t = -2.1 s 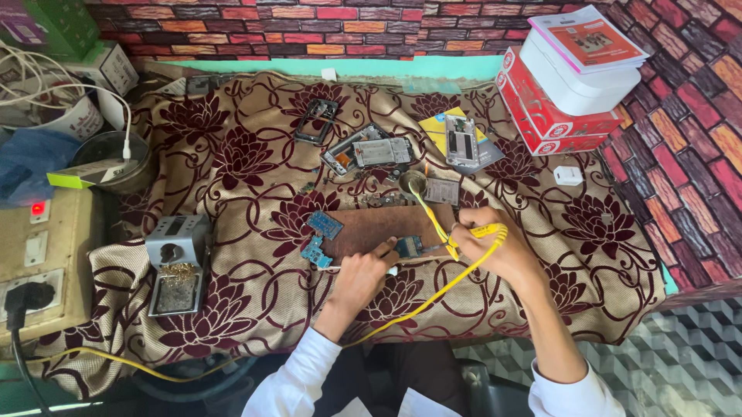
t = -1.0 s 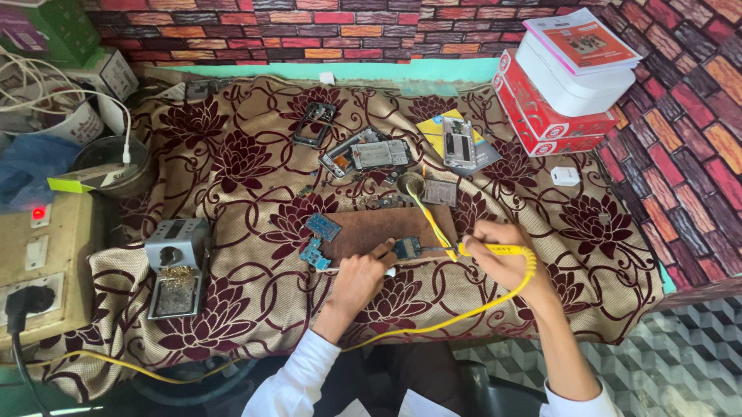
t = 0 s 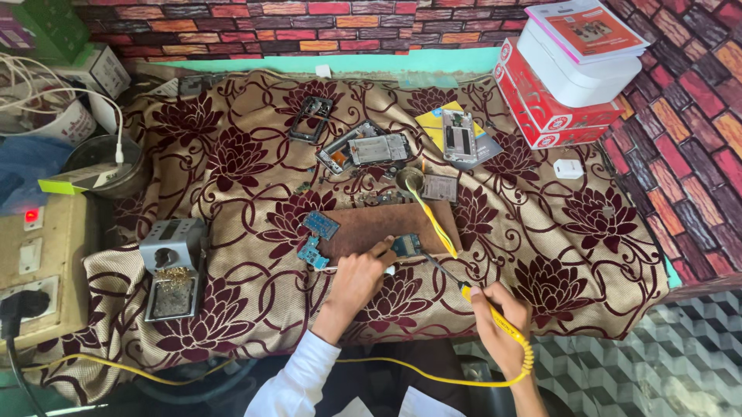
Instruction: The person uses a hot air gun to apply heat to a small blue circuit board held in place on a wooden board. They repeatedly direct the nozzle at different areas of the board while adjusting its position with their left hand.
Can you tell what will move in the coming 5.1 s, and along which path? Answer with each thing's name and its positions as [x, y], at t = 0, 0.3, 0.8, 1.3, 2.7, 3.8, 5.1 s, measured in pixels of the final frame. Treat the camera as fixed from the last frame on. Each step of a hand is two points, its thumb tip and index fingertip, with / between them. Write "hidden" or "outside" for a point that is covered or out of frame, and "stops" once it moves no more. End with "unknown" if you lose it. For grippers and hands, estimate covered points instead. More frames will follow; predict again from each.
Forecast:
right hand: [475, 289]/[482, 306] [473, 293]/[480, 309] [471, 295]/[476, 308] [471, 294]/[476, 308] [460, 294]/[469, 310] [458, 287]/[471, 299] [456, 292]/[463, 305]

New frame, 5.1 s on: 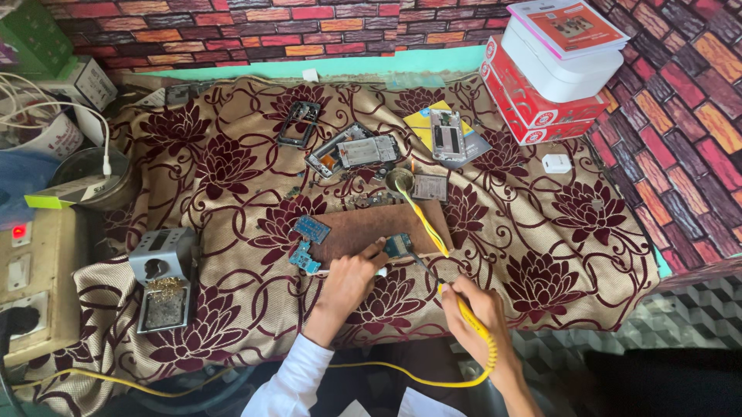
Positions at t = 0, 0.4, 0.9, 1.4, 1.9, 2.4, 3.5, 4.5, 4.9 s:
right hand: [446, 290]/[454, 303] [432, 299]/[447, 310] [444, 291]/[450, 304] [434, 293]/[450, 305] [437, 291]/[449, 303] [439, 292]/[450, 302] [444, 292]/[453, 303] [442, 287]/[448, 302] [431, 292]/[444, 306]

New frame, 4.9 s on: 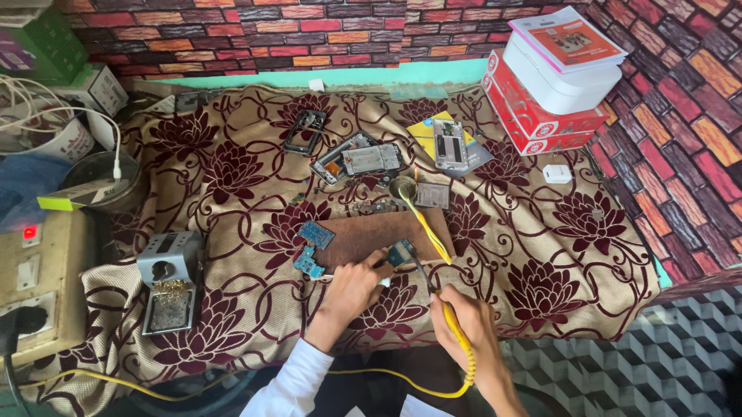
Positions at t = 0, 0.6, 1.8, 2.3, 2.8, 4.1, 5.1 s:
yellow-handled soldering iron: [442, 301] [453, 294] [443, 306] [446, 316] [454, 292] [463, 290] [446, 307]
right hand: [433, 297]/[446, 311] [452, 291]/[460, 305] [436, 305]/[445, 314] [442, 315]/[447, 325] [444, 289]/[458, 301] [465, 285]/[469, 300] [445, 303]/[448, 311]

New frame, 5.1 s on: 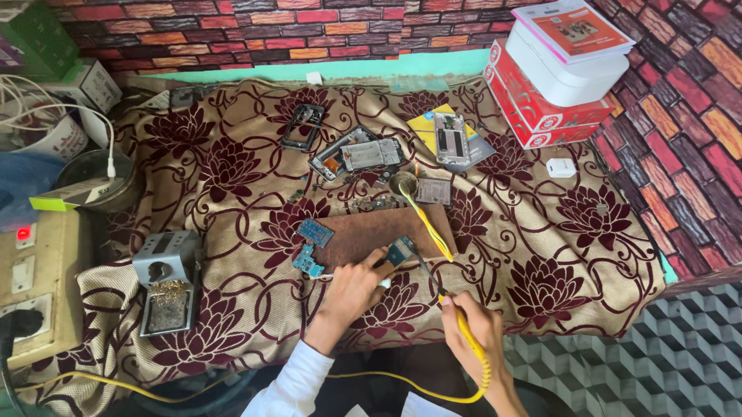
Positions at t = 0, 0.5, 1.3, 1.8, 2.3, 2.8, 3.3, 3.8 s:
yellow-handled soldering iron: [448, 305] [454, 298] [440, 303] [454, 291] [448, 296] [453, 290] [456, 280] [440, 256]
right hand: [446, 301]/[449, 309] [455, 298]/[458, 310] [434, 301]/[442, 313] [454, 292]/[459, 305] [446, 294]/[453, 304] [454, 285]/[462, 299] [454, 274]/[464, 287] [433, 251]/[445, 255]

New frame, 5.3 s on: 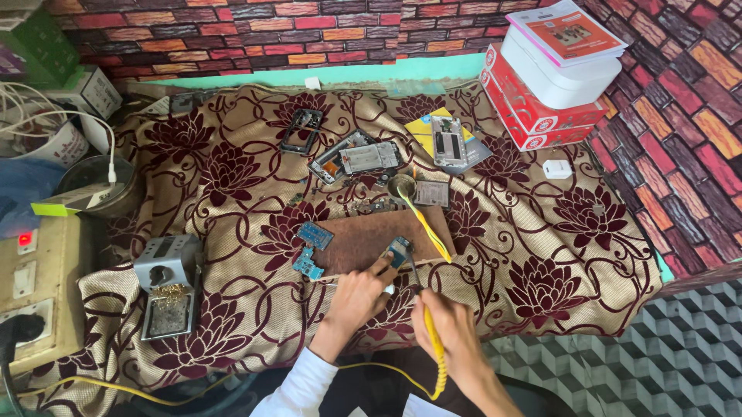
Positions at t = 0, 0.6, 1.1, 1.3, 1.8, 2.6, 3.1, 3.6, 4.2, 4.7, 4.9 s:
yellow-handled soldering iron: [423, 306] [423, 287] [411, 311] [410, 311] [416, 314] [428, 288] [416, 311] [441, 310] [454, 303] [469, 286] [464, 291]
left hand: [382, 296]/[392, 274] [382, 295]/[391, 275] [382, 297]/[392, 273] [382, 297]/[392, 273] [384, 295]/[393, 273] [386, 295]/[393, 273] [383, 295]/[391, 275] [383, 294]/[391, 272] [378, 295]/[389, 274] [365, 293]/[391, 259] [365, 287]/[395, 260]
right hand: [418, 303]/[425, 313] [421, 285]/[426, 292] [403, 321]/[409, 313] [404, 318]/[408, 317] [409, 319]/[413, 318] [426, 286]/[430, 295] [408, 317]/[414, 318] [440, 312]/[445, 319] [456, 301]/[458, 312] [473, 281]/[474, 297] [463, 287]/[467, 303]

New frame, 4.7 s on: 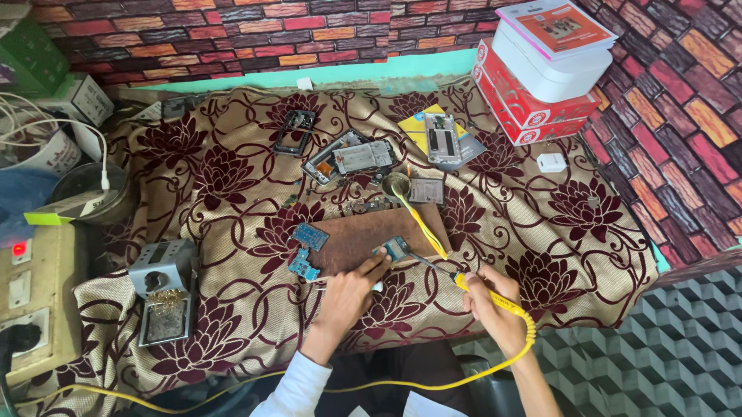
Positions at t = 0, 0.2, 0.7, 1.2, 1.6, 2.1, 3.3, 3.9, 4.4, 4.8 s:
yellow-handled soldering iron: [465, 283] [459, 288] [427, 306] [449, 287] [452, 273] [438, 286] [433, 294] [446, 284] stops
right hand: [468, 278]/[470, 294] [458, 284]/[463, 300] [424, 312]/[430, 316] [448, 282]/[455, 295] [449, 265]/[455, 275] [430, 289]/[444, 293] [426, 305]/[440, 307] [443, 279]/[453, 290] [436, 283]/[448, 292] [437, 285]/[449, 292]

